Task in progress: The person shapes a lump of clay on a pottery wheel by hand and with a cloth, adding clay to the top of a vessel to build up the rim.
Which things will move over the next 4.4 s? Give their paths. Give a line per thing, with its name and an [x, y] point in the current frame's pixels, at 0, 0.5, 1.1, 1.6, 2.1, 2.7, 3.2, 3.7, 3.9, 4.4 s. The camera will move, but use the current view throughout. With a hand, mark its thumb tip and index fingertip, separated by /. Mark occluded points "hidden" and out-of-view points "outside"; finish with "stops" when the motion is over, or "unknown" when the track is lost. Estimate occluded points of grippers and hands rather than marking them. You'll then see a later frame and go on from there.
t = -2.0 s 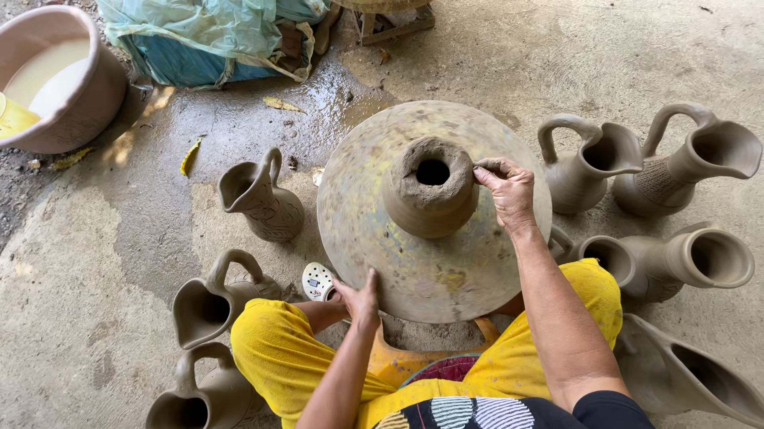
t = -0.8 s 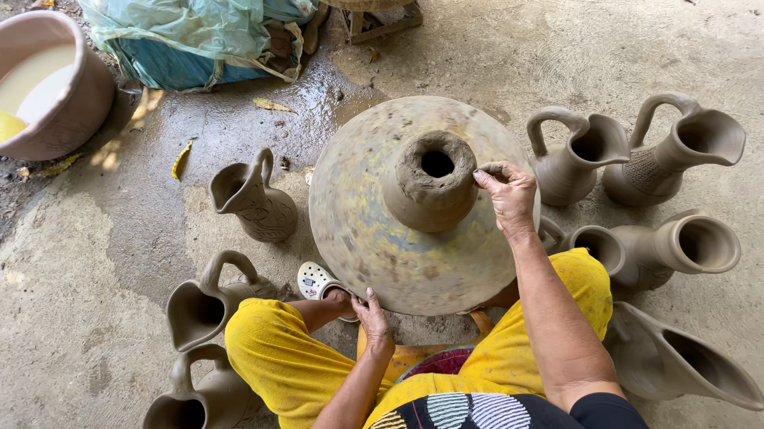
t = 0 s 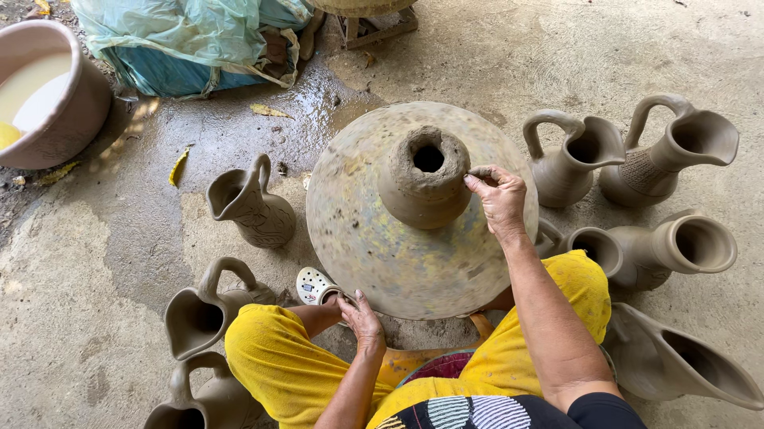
handleless wet clay vessel: [425, 178] [419, 179] [415, 181] [401, 188] [398, 182] [416, 195] stops
left hand: [358, 291]/[339, 297] [336, 267]/[314, 275] [351, 277]/[327, 275] [376, 257]/[349, 235] [389, 265]/[362, 244] [415, 241]/[368, 206] [437, 166]/[426, 141] [366, 213]/[346, 188] [319, 286]/[307, 258] [356, 300]/[344, 274]
right hand: [467, 178]/[470, 172] [458, 183]/[460, 178] [459, 167]/[462, 159] [401, 159]/[397, 147] [408, 192]/[400, 183] [566, 197]/[581, 179] outside [528, 381]/[527, 371] [524, 381]/[525, 375] [521, 371]/[527, 365]

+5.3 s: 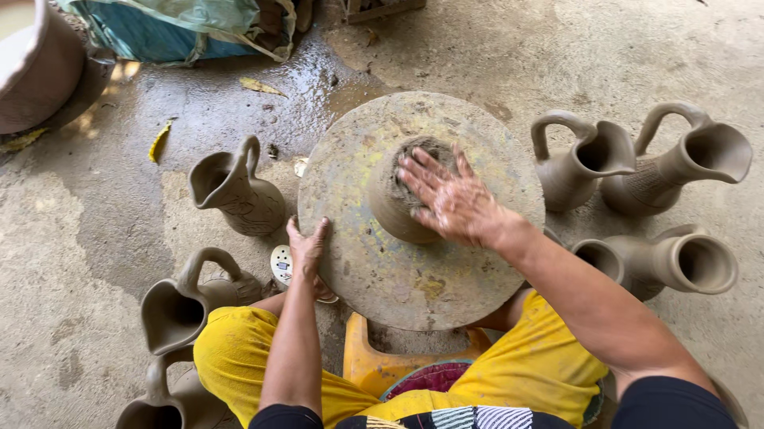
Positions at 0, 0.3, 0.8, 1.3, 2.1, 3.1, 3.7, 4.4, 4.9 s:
handleless wet clay vessel: [412, 191] [418, 198] [422, 197] [429, 192] [421, 195] [426, 192] [430, 189] [420, 189] [429, 196]
left hand: [327, 219]/[296, 214] [353, 273]/[313, 285] [355, 282]/[338, 294] [438, 336]/[425, 330] [453, 358]/[448, 347] [362, 278]/[330, 289] [346, 260]/[310, 266] [433, 335]/[421, 333] [454, 347]/[442, 338]
right hand: [413, 212]/[398, 167] [432, 174]/[422, 125] [450, 153]/[445, 111] [453, 143]/[453, 104] [439, 146]/[443, 118] [449, 151]/[454, 129] [457, 146]/[458, 122] [446, 147]/[451, 124] [450, 153]/[455, 131]

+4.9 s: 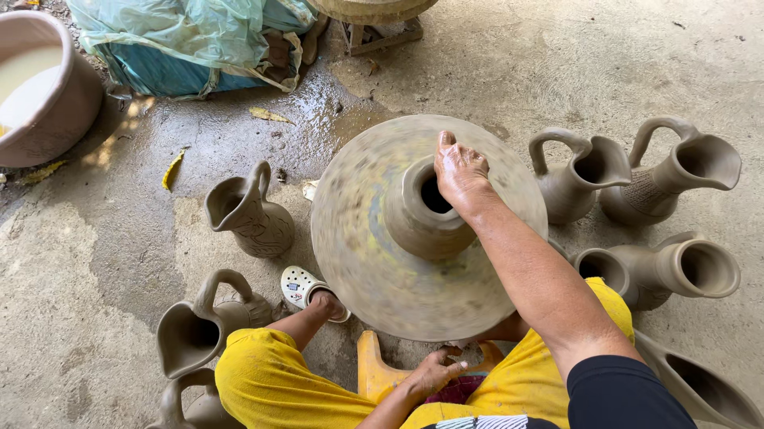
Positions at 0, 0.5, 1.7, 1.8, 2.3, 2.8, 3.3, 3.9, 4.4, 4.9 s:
round pottery wheel: [429, 228] [425, 228] [424, 228] [424, 228] [418, 232] [412, 223] [431, 219] stops
handleless wet clay vessel: [430, 209] [432, 203] [424, 203] [423, 203] [428, 202] [423, 190] [433, 197] [431, 205] [412, 191] [412, 191]
left hand: [460, 357]/[448, 349] [465, 365]/[455, 356] [459, 360]/[452, 342] [456, 357]/[448, 340] [329, 249]/[291, 245] [340, 284]/[317, 286] [371, 192]/[369, 178] [371, 201]/[374, 191] [321, 267]/[322, 255] [357, 280]/[359, 269]
right hand: [447, 167]/[452, 146] [455, 162]/[458, 141] [445, 175]/[458, 145] [445, 177]/[459, 147] [454, 180]/[466, 145] [438, 179]/[468, 132] [490, 203]/[490, 193] [485, 205]/[485, 184] [555, 370]/[545, 356] [509, 375]/[512, 366]

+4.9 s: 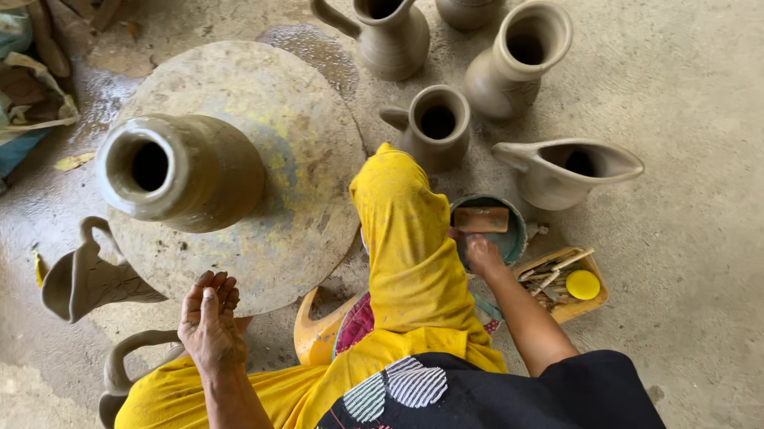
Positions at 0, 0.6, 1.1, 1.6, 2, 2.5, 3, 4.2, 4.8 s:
red wet cloth: [454, 234] [454, 234] [444, 225] [473, 259] [480, 264] [488, 255] [460, 250] [484, 267] [521, 279]
left hand: [208, 288]/[208, 275] [213, 286]/[212, 272] [223, 280]/[222, 266] [229, 278]/[229, 262] [233, 276]/[234, 261] [236, 280]/[236, 262] [250, 285]/[249, 267] [452, 296]/[467, 272] [521, 279]/[526, 272]
right hand: [463, 248]/[465, 237] [476, 298]/[478, 263] [439, 233]/[441, 214] [477, 254]/[477, 241] [476, 260]/[474, 248] [484, 266]/[483, 241] [460, 251]/[451, 248] [481, 263]/[484, 239] [486, 275]/[488, 262]

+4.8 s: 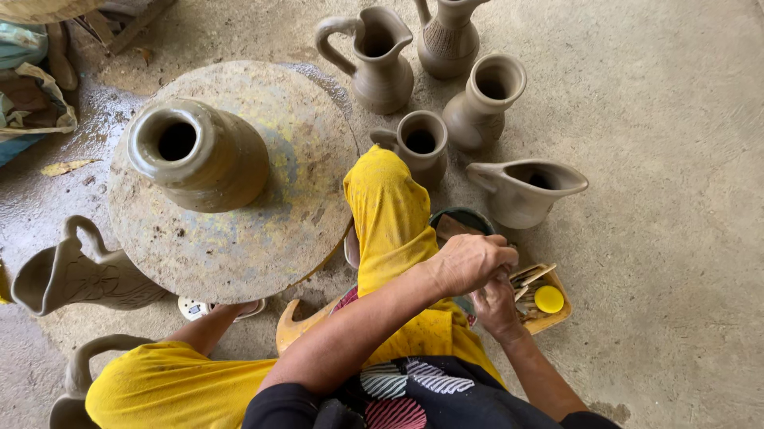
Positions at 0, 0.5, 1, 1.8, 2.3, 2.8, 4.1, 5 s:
round pottery wheel: [233, 182] [233, 182] [233, 182] [233, 182] [233, 182] [233, 182] [283, 187] [292, 182]
red wet cloth: [499, 274] [513, 252] [513, 247] [536, 106] [286, 55] [123, 23] [187, 86] [187, 80]
left hand: [499, 273]/[504, 266] [525, 258]/[529, 242] [526, 243]/[530, 224] [540, 148]/[529, 78] [257, 105]/[124, 31] [214, 131]/[145, 90] [196, 253]/[190, 267] [267, 267]/[250, 291]
right hand: [469, 285]/[471, 273] [452, 278]/[462, 250] [451, 273]/[459, 246] unknown

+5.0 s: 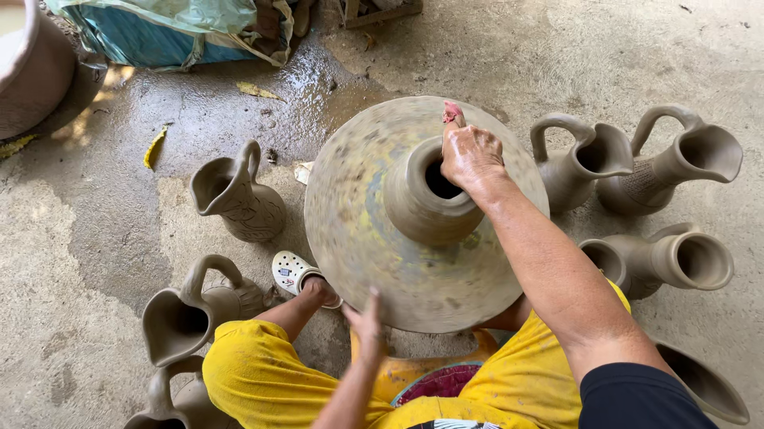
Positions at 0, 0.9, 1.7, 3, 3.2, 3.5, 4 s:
left hand: [373, 285]/[339, 292] [393, 316]/[379, 317] [464, 364]/[455, 349] [463, 356]/[447, 340] [465, 363]/[452, 346] [468, 372]/[460, 355] [368, 244]/[374, 238]
right hand: [458, 156]/[458, 131] [457, 153]/[460, 128] [458, 160]/[462, 114] [457, 159]/[460, 120] [457, 158]/[461, 122] [457, 158]/[460, 132] [460, 162]/[462, 143]

